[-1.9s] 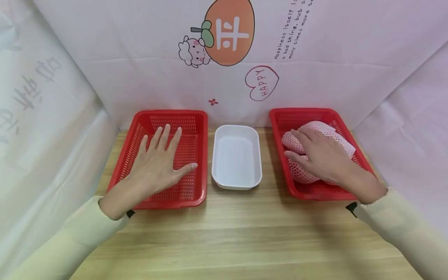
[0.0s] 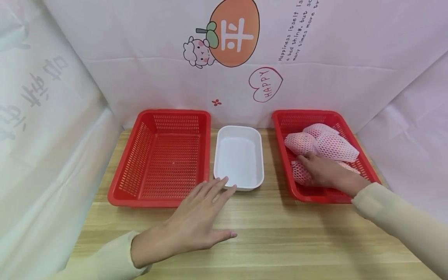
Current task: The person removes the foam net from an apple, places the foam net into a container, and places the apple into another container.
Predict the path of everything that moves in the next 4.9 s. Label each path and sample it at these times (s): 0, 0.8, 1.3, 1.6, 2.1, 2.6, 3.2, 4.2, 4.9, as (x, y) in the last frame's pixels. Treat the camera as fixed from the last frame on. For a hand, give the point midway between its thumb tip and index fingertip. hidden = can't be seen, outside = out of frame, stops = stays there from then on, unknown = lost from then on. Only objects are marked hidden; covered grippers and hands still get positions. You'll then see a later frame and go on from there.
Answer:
red apple: (305, 170) (305, 150) (271, 190) (256, 208) (248, 213) (244, 219) stops
white foam net: (303, 171) (302, 150) (269, 190) (254, 208) (246, 213) (242, 219) (242, 220) (247, 220) (247, 222)
left hand: (240, 209) (242, 218) (239, 218) (235, 213) (232, 214) (233, 218) (231, 219) (233, 222) (241, 224)
right hand: (304, 171) (306, 152) (271, 189) (259, 208) (249, 212) (245, 218) (245, 219) (257, 220) (255, 219)

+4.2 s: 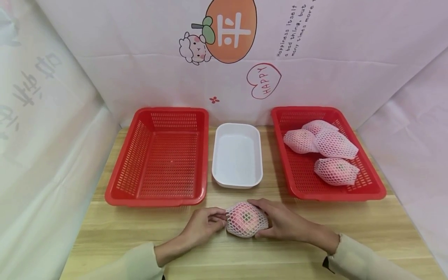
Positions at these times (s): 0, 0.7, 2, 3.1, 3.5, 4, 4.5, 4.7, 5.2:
red apple: (244, 219) (243, 218) (236, 221) (213, 196) (196, 171) (182, 138) (179, 130) (181, 131) (186, 129)
white foam net: (246, 219) (245, 220) (243, 221) (245, 192) (255, 166) (248, 144) (237, 133) (236, 137) (234, 141)
left hand: (232, 220) (239, 222) (241, 222) (222, 197) (203, 170) (186, 137) (184, 130) (187, 132) (190, 129)
right hand: (256, 218) (254, 218) (254, 219) (269, 189) (275, 161) (260, 136) (248, 123) (248, 128) (245, 134)

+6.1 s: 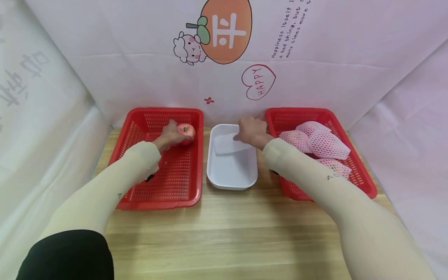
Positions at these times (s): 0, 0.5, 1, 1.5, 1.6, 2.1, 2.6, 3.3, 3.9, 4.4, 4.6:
red apple: (326, 145) (326, 145) (326, 145) (326, 145) (326, 145) (326, 145) (326, 145) (326, 144) (325, 143) (324, 138) (322, 135)
white foam net: (328, 145) (328, 145) (328, 145) (328, 145) (328, 145) (328, 145) (328, 145) (328, 146) (325, 143) (321, 138) (320, 135)
left hand: (189, 131) (187, 130) (187, 125) (188, 124) (190, 126) (201, 139) (216, 155) (232, 183) (239, 207) (241, 217) (240, 219)
right hand: (241, 134) (245, 133) (256, 127) (273, 127) (279, 125) (311, 124) (328, 137) (325, 142) (325, 141) (326, 138) (325, 137)

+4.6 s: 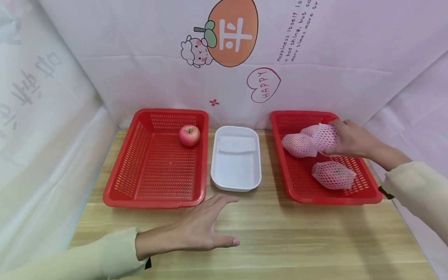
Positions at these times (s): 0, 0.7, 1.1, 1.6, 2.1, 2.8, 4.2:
red apple: (327, 138) (288, 160) (267, 186) (252, 208) (251, 216) (252, 219) (255, 217)
white foam net: (325, 138) (285, 160) (263, 186) (248, 208) (248, 216) (249, 219) (255, 218)
right hand: (329, 140) (287, 161) (266, 186) (252, 207) (251, 215) (251, 220) (263, 217)

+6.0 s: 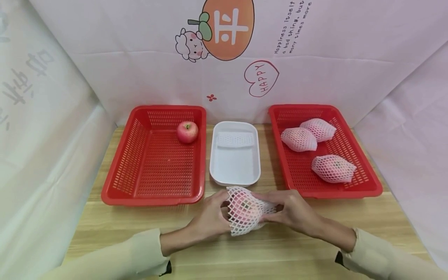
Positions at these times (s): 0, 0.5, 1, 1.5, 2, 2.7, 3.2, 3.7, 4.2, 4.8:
red apple: (244, 209) (238, 206) (226, 196) (208, 177) (179, 139) (177, 142) (185, 147) (187, 149) stops
white foam net: (249, 210) (249, 207) (254, 195) (261, 155) (249, 135) (236, 149) (235, 156) stops
left hand: (243, 213) (241, 206) (235, 197) (214, 176) (184, 137) (181, 139) (189, 146) (190, 147) (192, 149) (189, 144)
right hand: (261, 208) (263, 203) (270, 191) (275, 153) (262, 134) (243, 141) (244, 148) (246, 147) (246, 146) (255, 135)

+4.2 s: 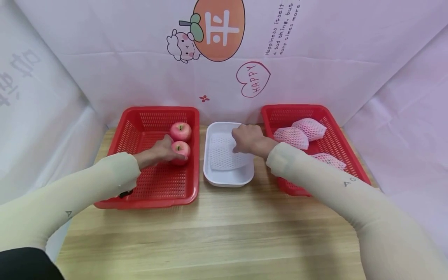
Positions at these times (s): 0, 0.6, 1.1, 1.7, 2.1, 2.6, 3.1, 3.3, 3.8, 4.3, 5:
red apple: (328, 162) (328, 162) (328, 162) (328, 162) (328, 162) (323, 168) (317, 162) (315, 151) (292, 150) (258, 179) (233, 215)
white foam net: (328, 162) (328, 162) (328, 162) (328, 162) (328, 162) (321, 169) (314, 162) (313, 152) hidden (255, 179) (231, 215)
left hand: (186, 150) (183, 144) (180, 137) (193, 143) (204, 157) (211, 172) (212, 183) (212, 183) unknown
right hand: (240, 146) (248, 135) (277, 126) (319, 147) (321, 158) (321, 165) (319, 159) (318, 151) (296, 148) (259, 178) (237, 215)

